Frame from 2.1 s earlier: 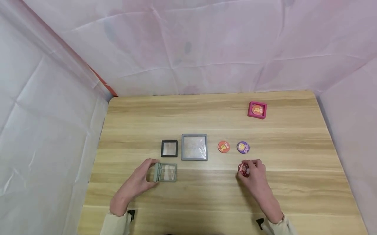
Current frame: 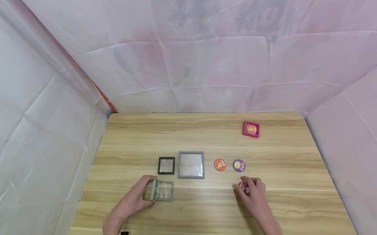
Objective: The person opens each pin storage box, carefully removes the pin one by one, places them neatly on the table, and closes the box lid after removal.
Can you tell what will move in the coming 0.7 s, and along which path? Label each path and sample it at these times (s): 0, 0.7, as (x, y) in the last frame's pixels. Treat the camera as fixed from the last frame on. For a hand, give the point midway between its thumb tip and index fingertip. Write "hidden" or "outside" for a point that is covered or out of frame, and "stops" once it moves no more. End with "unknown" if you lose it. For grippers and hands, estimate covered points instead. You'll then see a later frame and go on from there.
right hand: (245, 184) (220, 184)

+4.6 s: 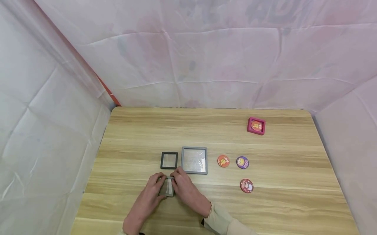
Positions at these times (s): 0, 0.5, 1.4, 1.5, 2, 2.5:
left hand: (170, 189) (170, 189) (182, 184) (185, 181) (211, 171) (225, 165)
right hand: (176, 181) (177, 181) (183, 177) (187, 175) (210, 168) (224, 164)

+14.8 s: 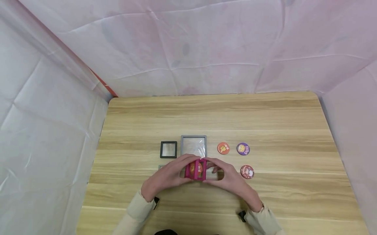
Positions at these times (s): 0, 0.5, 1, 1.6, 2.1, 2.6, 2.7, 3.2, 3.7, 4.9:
magenta hinged pin box: (196, 170) (195, 172) (192, 175) (191, 176) (192, 177) (192, 177) (191, 177) (187, 178) (186, 178) (192, 177)
orange round pin: (196, 169) (196, 171) (195, 175) (193, 176) (193, 176) (193, 176) (194, 176) (192, 176) (192, 178) (204, 176)
left hand: (202, 172) (194, 174) (188, 176) (189, 179) (190, 181) stops
right hand: (210, 173) (209, 176) (208, 180) (205, 180) (205, 179) (204, 180) (202, 180) (193, 180) (195, 179) (208, 179)

